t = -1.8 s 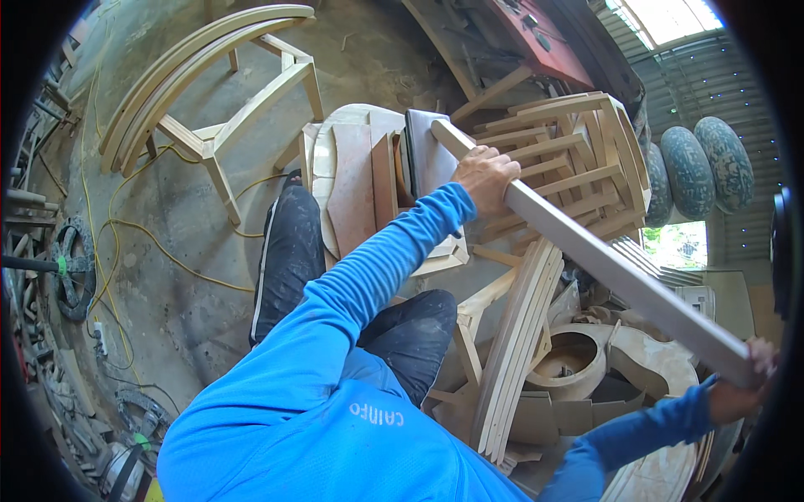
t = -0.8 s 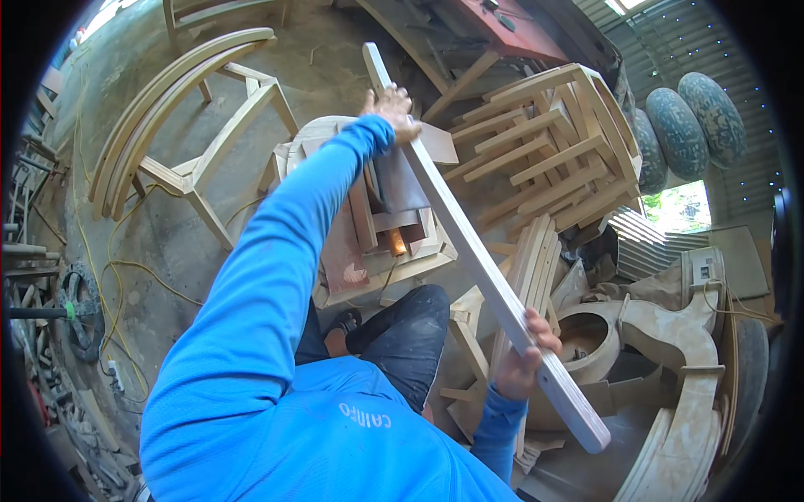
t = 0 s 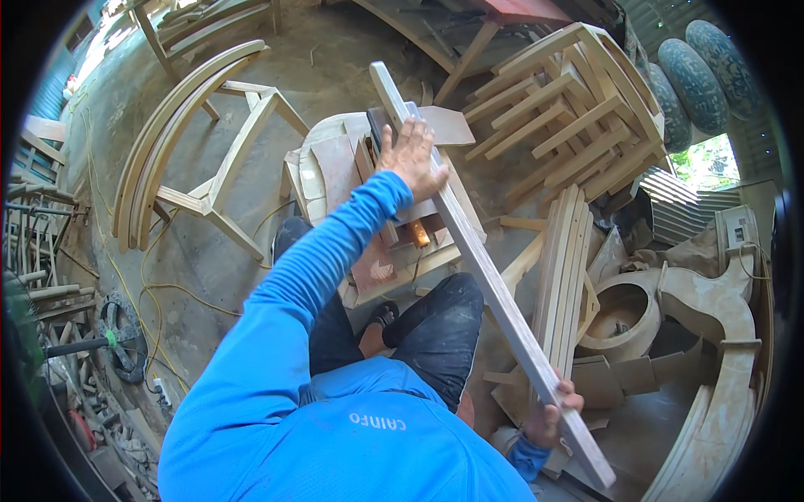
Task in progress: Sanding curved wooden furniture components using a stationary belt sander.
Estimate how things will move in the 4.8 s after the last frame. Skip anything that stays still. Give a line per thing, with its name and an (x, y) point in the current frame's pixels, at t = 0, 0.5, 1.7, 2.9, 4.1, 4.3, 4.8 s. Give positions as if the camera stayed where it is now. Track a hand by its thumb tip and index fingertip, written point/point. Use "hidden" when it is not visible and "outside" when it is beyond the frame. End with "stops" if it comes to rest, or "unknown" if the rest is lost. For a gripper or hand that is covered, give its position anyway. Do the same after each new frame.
curved wooden chair rail: (471, 248) (469, 241) (450, 200) (374, 73) (405, 128) (441, 213) (410, 131)
left hand: (445, 169)/(428, 131) (420, 125)/(410, 90) (413, 117)/(397, 85) (370, 21)/outside (443, 184)/(410, 139) (478, 253)/(447, 201) (438, 166)/(416, 126)
right hand: (549, 412)/(566, 403) (548, 412)/(565, 394) (561, 402)/(568, 380) (425, 193)/(435, 168) (491, 344)/(499, 318) (531, 410)/(541, 386) (497, 326)/(504, 300)

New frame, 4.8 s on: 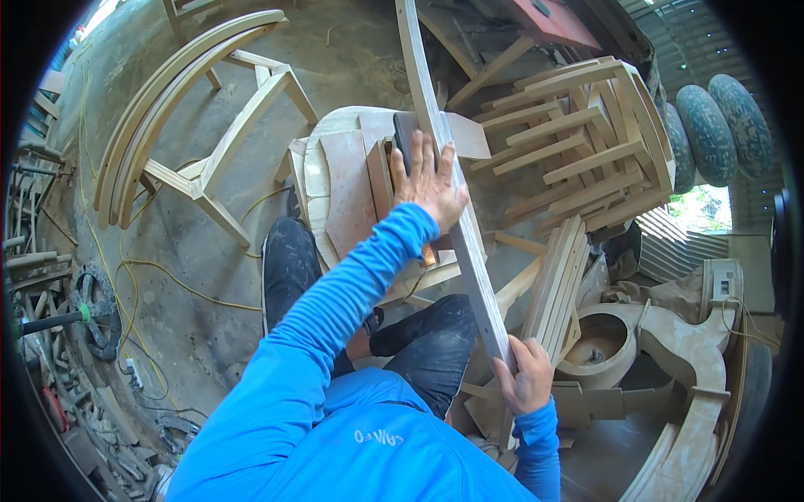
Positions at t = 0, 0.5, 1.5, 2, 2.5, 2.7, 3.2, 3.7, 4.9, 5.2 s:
curved wooden chair rail: (440, 148) (419, 88) outside (720, 205) (674, 329) (623, 336) (611, 282) (617, 271) (490, 246) (461, 197)
left hand: (460, 189)/(443, 142) (431, 81)/(420, 46) outside (663, 178)/(688, 146) (682, 340)/(704, 337) (616, 359)/(659, 316) (543, 219)/(521, 170) (536, 203)/(513, 166) (484, 194)/(471, 171) (437, 121)/(429, 106)
right hand: (498, 362)/(509, 339) (454, 246)/(467, 225) (445, 110)/(479, 85) unknown

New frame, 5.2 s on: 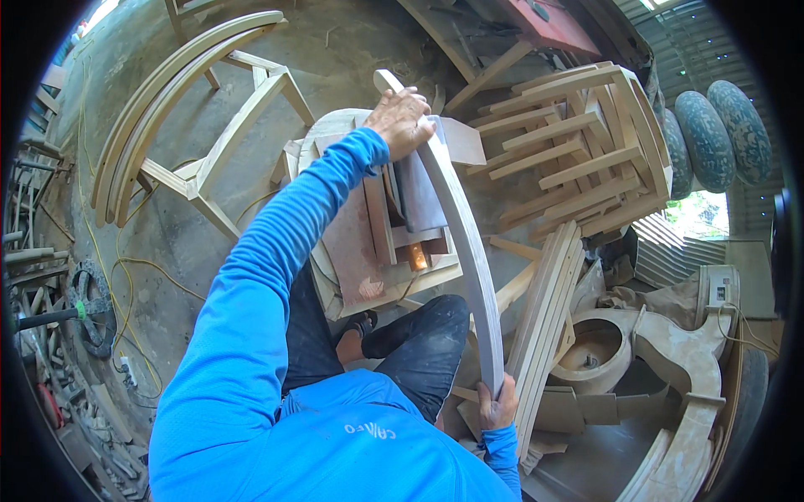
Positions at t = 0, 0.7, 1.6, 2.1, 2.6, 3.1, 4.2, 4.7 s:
curved wooden chair rail: (455, 203) (429, 149) (441, 144) (411, 134) (482, 243) (432, 134) (552, 359) (517, 222)
left hand: (433, 127)/(425, 111) (421, 97)/(405, 68) (468, 162)/(447, 125) (456, 179)/(441, 154) (507, 316)/(512, 276) (395, 304)/(391, 267) (542, 326)/(557, 321) (490, 191)/(498, 171)
right hand: (478, 384)/(498, 372) (453, 300)/(470, 284) (506, 269)/(512, 246) (494, 259)/(492, 228) (482, 413)/(498, 397) (434, 158)/(439, 169) outside (579, 376)/(592, 371)

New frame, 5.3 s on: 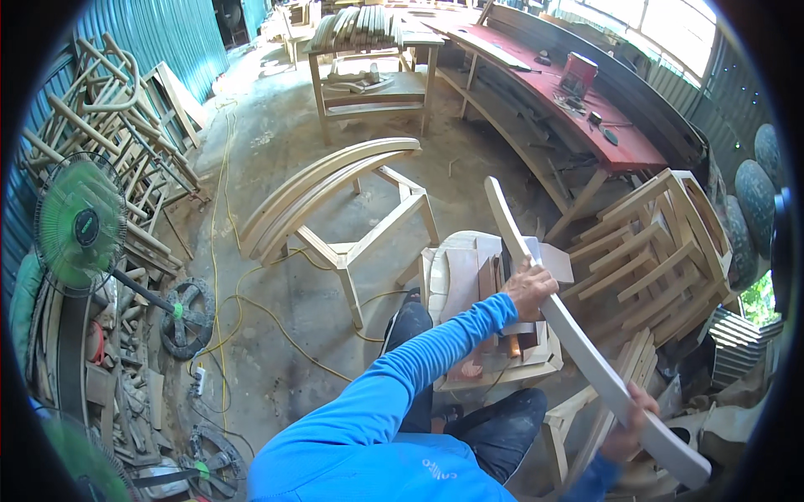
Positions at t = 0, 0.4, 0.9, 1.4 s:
curved wooden chair rail: (559, 320) (571, 417) (586, 315) (548, 274)
left hand: (545, 309)/(553, 291) (575, 412)/(579, 407) (561, 307)/(565, 270) (541, 314)/(546, 256)
right hand: (638, 409)/(639, 399) outside (678, 382)/(682, 376) (548, 313)/(559, 307)

